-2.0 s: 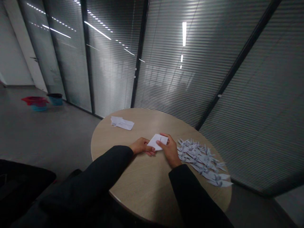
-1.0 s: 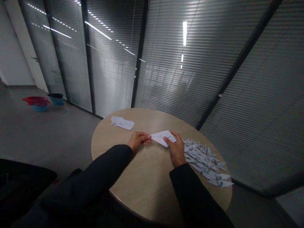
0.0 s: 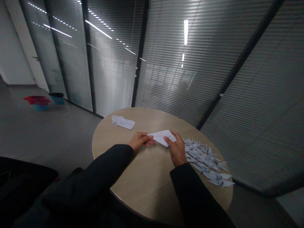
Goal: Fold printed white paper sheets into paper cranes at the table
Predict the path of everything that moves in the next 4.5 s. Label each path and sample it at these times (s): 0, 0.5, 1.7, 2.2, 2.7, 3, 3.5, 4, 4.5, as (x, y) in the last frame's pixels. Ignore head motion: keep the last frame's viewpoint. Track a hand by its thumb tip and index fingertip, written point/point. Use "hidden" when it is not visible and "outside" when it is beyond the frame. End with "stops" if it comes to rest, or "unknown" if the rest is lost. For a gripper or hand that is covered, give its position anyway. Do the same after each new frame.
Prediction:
white printed paper sheet, partly folded: (162, 137) (163, 137) (158, 142) (156, 136) (156, 137) (155, 136) (162, 132) stops
left hand: (154, 137)/(154, 139) (154, 140)/(154, 136) (159, 149)/(159, 152) (158, 141)/(157, 144) (158, 143)/(157, 145) (158, 141)/(157, 144) (158, 147)/(156, 148) (158, 146)/(152, 147) (159, 146)/(154, 147)
right hand: (165, 136)/(169, 131) (166, 137)/(170, 132) (159, 143)/(160, 134) (157, 141)/(164, 130) (165, 137)/(170, 131) (162, 137)/(164, 133) (164, 136)/(164, 142) (162, 136)/(162, 140) (159, 139)/(159, 142)

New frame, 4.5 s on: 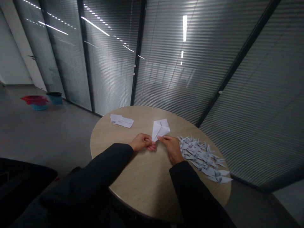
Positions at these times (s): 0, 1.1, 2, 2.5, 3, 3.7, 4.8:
white printed paper sheet, partly folded: (160, 129) (161, 130) (154, 136) (154, 136) (154, 133) (161, 140) (152, 142)
left hand: (158, 144)/(153, 145) (156, 143)/(153, 143) (149, 140)/(151, 126) (151, 140)/(151, 127) (150, 135)/(147, 126) (153, 148)/(153, 139) (151, 132)/(152, 138)

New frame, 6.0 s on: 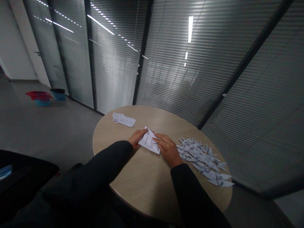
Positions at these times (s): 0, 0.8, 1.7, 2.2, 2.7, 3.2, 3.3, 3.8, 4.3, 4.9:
white printed paper sheet, partly folded: (149, 142) (148, 141) (151, 144) (150, 147) stops
left hand: (149, 129)/(154, 132) (152, 133)/(151, 135) (155, 137)/(153, 138) (155, 135)/(153, 135) (154, 134)/(151, 135) (151, 129)/(150, 136) (150, 129)/(150, 136) (151, 129)/(150, 136) (152, 129)/(150, 135) (154, 140)/(151, 139)
right hand: (157, 142)/(152, 139) (158, 144)/(150, 139) (154, 141)/(154, 143) (153, 143)/(152, 145) (152, 145)/(152, 147) (152, 146)/(152, 148) (151, 146)/(152, 149) (151, 146)/(151, 150) (152, 146)/(152, 148) (153, 142)/(152, 146)

